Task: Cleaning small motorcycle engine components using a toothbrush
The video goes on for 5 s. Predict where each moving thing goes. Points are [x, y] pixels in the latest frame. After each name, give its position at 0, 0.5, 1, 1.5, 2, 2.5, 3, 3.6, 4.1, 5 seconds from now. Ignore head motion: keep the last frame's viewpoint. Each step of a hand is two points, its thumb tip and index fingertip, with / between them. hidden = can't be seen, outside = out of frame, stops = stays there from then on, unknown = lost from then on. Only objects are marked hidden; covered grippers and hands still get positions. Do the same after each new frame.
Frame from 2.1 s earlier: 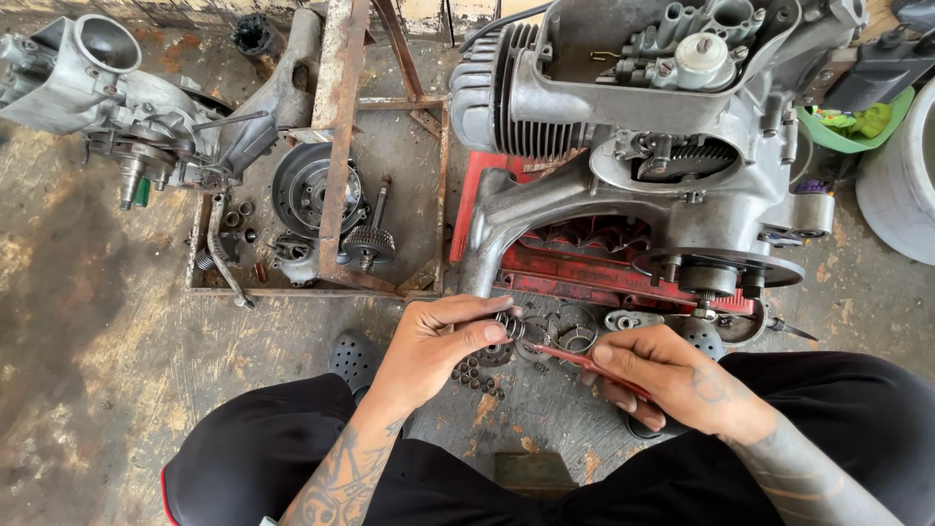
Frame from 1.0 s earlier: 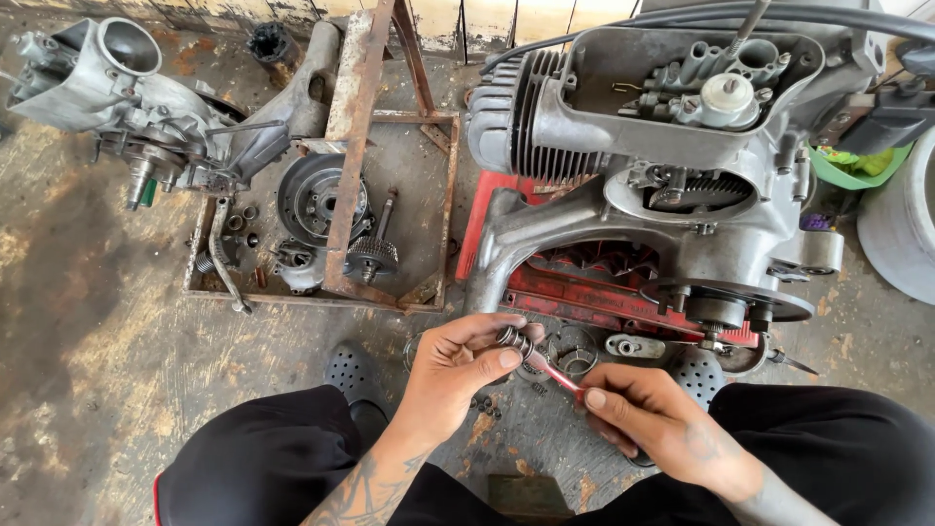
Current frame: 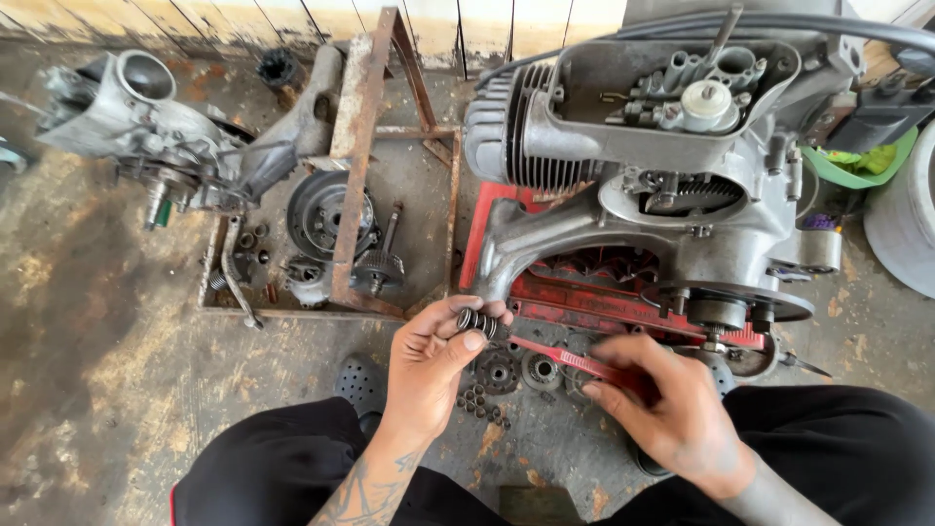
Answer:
small metal coil spring: [478, 323] [483, 318] [486, 325] [490, 322] [494, 338] [493, 334] [496, 332] [492, 319] [496, 331] [495, 333]
red toothbrush: [570, 358] [564, 366] [566, 361] [575, 364] [586, 373] [585, 372] [581, 374] [575, 362] [582, 363] [583, 373]
left hand: [477, 343]/[476, 300] [477, 335]/[488, 296] [476, 332]/[481, 302] [492, 353]/[495, 299] [471, 349]/[491, 309] [475, 340]/[495, 314] [476, 332]/[500, 312] [470, 323]/[495, 304] [471, 338]/[484, 300] [500, 356]/[501, 312]
right hand: [596, 395]/[601, 358] [599, 368]/[597, 399] [597, 385]/[602, 368] [594, 405]/[595, 386] [609, 406]/[620, 381] [611, 401]/[618, 379] [606, 397]/[607, 393] [590, 401]/[594, 366] [624, 379]/[630, 369] [608, 399]/[622, 382]

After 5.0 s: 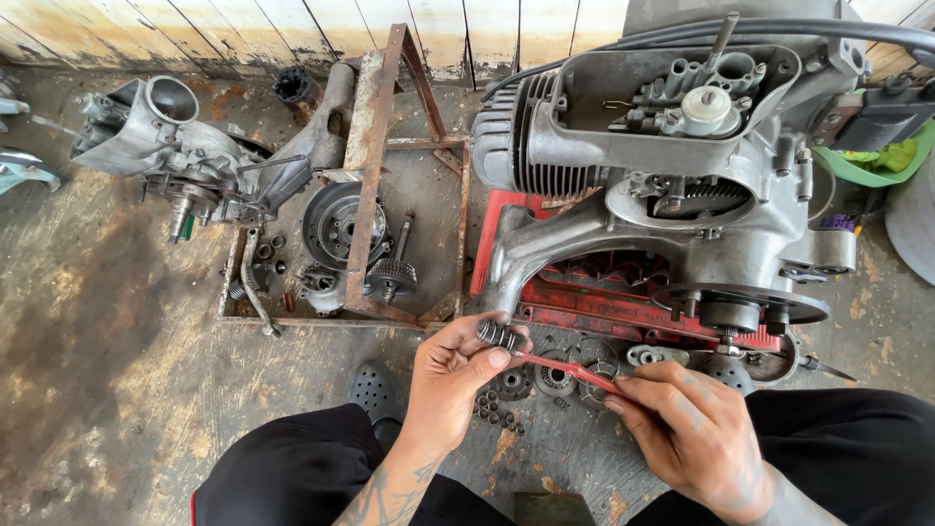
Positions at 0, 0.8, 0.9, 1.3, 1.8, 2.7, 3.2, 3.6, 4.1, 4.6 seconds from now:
small metal coil spring: [498, 336] [475, 335] [475, 332] [485, 334] [487, 340] [496, 312] [497, 350] [503, 357] [510, 362] [504, 343]
red toothbrush: [586, 376] [563, 366] [559, 370] [567, 370] [585, 365] [587, 352] [584, 374] [585, 378] [590, 382] [596, 363]
left hand: [503, 358]/[505, 316] [480, 352]/[476, 320] [482, 347]/[480, 320] [489, 344]/[492, 317] [492, 367]/[490, 314] [494, 351]/[502, 315] [484, 345]/[502, 333] [493, 352]/[506, 337] [503, 358]/[517, 342] [507, 377]/[507, 325]
right hand: [612, 401]/[625, 384] [601, 392]/[607, 367] [600, 394]/[605, 372] [603, 383]/[596, 403] [619, 393]/[627, 363] [615, 387]/[628, 358] [634, 386]/[635, 379] [646, 383]/[634, 373] [652, 405]/[632, 371] [641, 383]/[648, 355]

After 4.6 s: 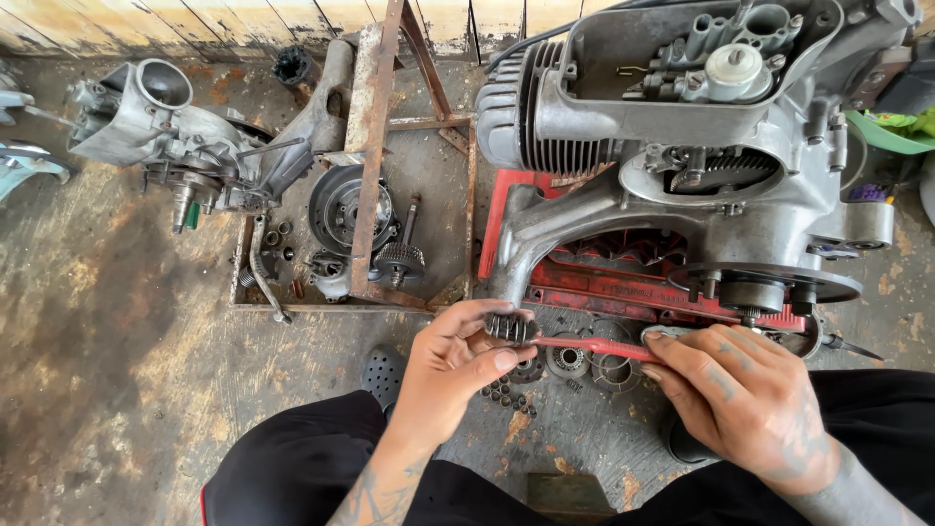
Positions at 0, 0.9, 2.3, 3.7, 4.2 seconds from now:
small metal coil spring: [505, 327] [494, 319] stops
red toothbrush: [603, 346] [591, 353] [582, 363] stops
left hand: [509, 362]/[509, 308] [484, 336]/[502, 302] [487, 337]/[494, 306] [498, 334]/[505, 308] [502, 341]/[509, 309]
right hand: [651, 366]/[658, 337] [627, 379]/[639, 353] [615, 397]/[610, 378] [608, 389]/[602, 383] [606, 398]/[606, 380]

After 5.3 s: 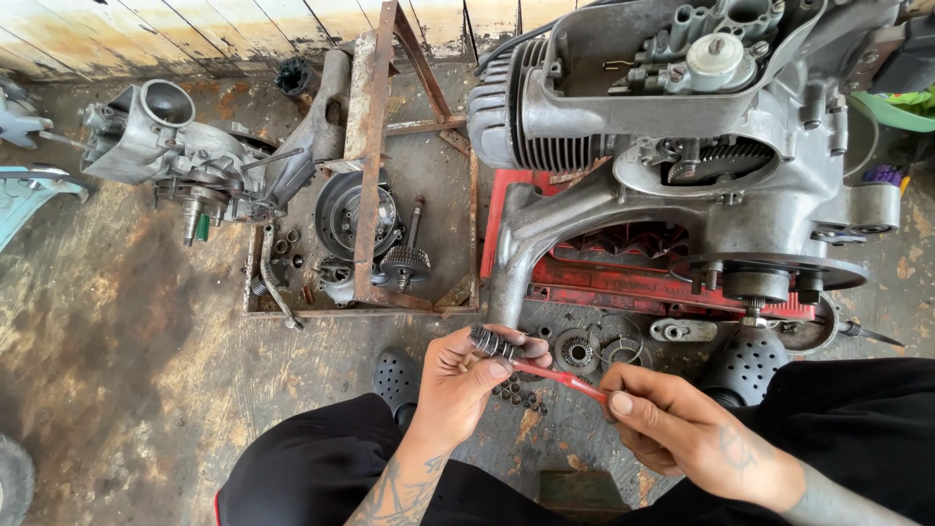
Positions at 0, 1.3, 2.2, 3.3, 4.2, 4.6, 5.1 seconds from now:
small metal coil spring: [491, 343] [489, 326] [487, 329] [479, 335] [474, 312] [474, 321] [477, 323]
red toothbrush: [576, 384] [583, 361] [571, 368] [567, 379] [564, 360] stops
left hand: [509, 371]/[516, 336] [498, 349]/[502, 307] [507, 351]/[513, 311] [484, 358]/[495, 320] [461, 326]/[466, 286] [462, 333]/[472, 302] [466, 327]/[467, 311]
right hand: [617, 399]/[616, 427] [609, 393]/[625, 372] [606, 387]/[582, 383] [606, 376]/[625, 422] [602, 361]/[611, 407] [603, 373]/[606, 416] [605, 374]/[608, 411]

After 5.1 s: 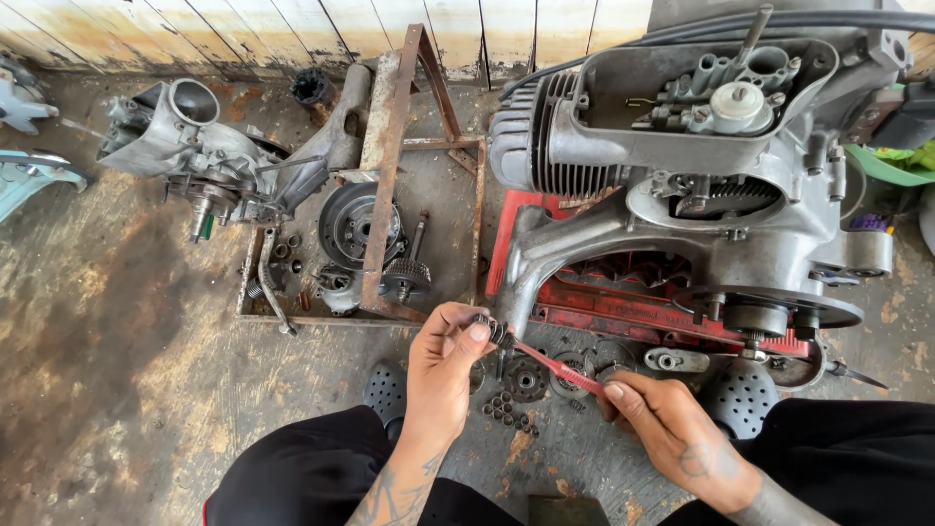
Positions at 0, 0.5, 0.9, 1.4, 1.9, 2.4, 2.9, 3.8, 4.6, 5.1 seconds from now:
small metal coil spring: [492, 329] [497, 341] [496, 360] [503, 354] [498, 360] [496, 368] [506, 355] [503, 354] [504, 363] [501, 352]
red toothbrush: [571, 376] [583, 379] [585, 390] [602, 387] [599, 393] [599, 398] [606, 387] [607, 389] [603, 393] [607, 387]
left hand: [481, 332]/[483, 317] [494, 342]/[492, 339] [486, 338]/[463, 376] [503, 370]/[504, 343] [496, 367]/[463, 387] [505, 383]/[497, 369] [499, 376]/[508, 337] [506, 370]/[482, 368] [495, 360]/[485, 375] [495, 373]/[499, 322]
right hand: [611, 387]/[612, 424] [626, 383]/[626, 429] [631, 395]/[637, 425] [658, 393]/[631, 406] [642, 395]/[645, 438] [642, 397]/[647, 440] [658, 390]/[640, 418] [652, 389]/[657, 434] [645, 393]/[656, 438] [658, 389]/[651, 426]

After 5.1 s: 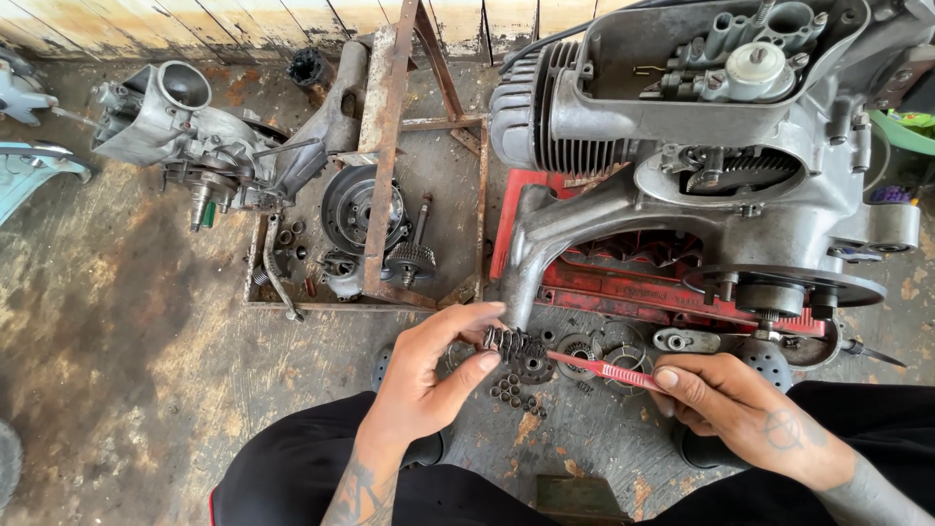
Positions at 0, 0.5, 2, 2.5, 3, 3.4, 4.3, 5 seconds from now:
left hand: [495, 362]/[499, 310] [488, 345]/[484, 354] [481, 345]/[466, 375] [483, 358]/[491, 334] [486, 351]/[474, 372] [482, 335]/[486, 355] [482, 335]/[457, 381] [487, 356]/[499, 323]
right hand: [666, 375]/[659, 413] [656, 377]/[670, 423] [659, 382]/[673, 430] [663, 378]/[681, 427] [662, 383]/[675, 429] [663, 380]/[672, 422] [664, 375]/[679, 423] [677, 373]/[671, 411]

